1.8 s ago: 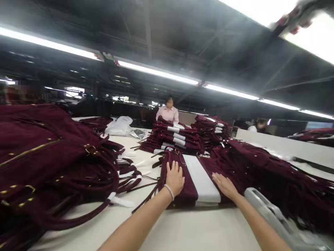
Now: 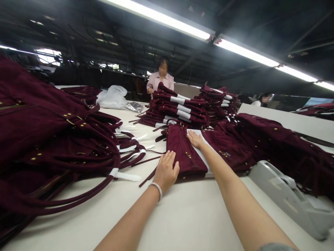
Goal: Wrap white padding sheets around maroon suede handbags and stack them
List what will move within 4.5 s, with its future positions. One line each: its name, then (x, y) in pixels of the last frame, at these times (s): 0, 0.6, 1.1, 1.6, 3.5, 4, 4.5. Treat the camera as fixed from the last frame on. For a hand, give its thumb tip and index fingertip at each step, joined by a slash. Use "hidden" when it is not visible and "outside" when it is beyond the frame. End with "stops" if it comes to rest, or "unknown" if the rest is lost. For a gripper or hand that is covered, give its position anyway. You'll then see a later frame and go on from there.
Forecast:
stack of wrapped maroon handbags: (201, 152) (211, 152) (218, 154) (220, 154) hidden hidden hidden
maroon suede handbag: (29, 105) hidden hidden hidden outside outside outside
right hand: (188, 135)/(188, 131) (203, 159)/(200, 153) (229, 147)/(230, 141) (232, 150)/(236, 150) unknown

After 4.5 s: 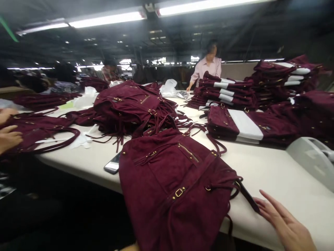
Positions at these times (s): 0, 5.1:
maroon suede handbag: (172, 185) (197, 187)
left hand: (160, 211)/(163, 212) (142, 169)/(143, 173)
right hand: (266, 202)/(260, 193) (272, 224)/(278, 221)

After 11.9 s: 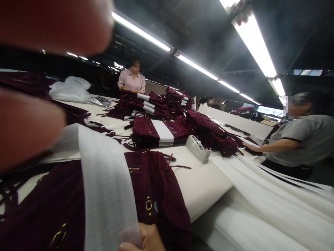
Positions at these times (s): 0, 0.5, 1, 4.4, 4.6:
maroon suede handbag: hidden (104, 226) (116, 241) (174, 205) (160, 216)
white padding sheet: hidden (110, 202) (132, 220) (106, 209) (104, 225)

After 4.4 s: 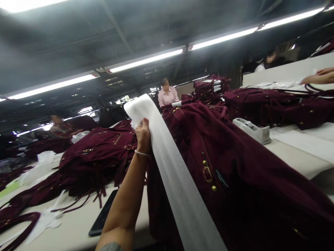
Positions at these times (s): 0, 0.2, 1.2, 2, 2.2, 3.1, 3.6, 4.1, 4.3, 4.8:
maroon suede handbag: (219, 174) (207, 183) (174, 209) (176, 198) (178, 198) (184, 196) (176, 191) (178, 192) (175, 191) (176, 189)
white padding sheet: (175, 174) (177, 182) (186, 219) (183, 205) (179, 207) (188, 200) (179, 195) (179, 195) (175, 190) (176, 190)

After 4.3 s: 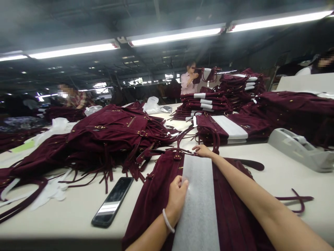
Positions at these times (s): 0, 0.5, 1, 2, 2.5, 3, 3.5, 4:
maroon suede handbag: (197, 202) (200, 201) (200, 202) (201, 212) (202, 200) stops
white padding sheet: (197, 202) (199, 202) (197, 202) (197, 217) (199, 198) (197, 202) (204, 211) (203, 208)
left hand: (189, 181)/(187, 184) (191, 181)/(188, 185) (189, 181)/(186, 185) (188, 180)/(186, 186) (188, 180)/(186, 187) (186, 179)/(184, 186) (196, 199)/(191, 203) (194, 195)/(189, 201)
right hand: (197, 153)/(193, 152) (192, 154)/(193, 156) (191, 155)/(191, 153) (205, 145)/(202, 144) (192, 149)/(196, 147) (191, 149)/(193, 148) (203, 137)/(204, 136) (220, 123)/(217, 124)

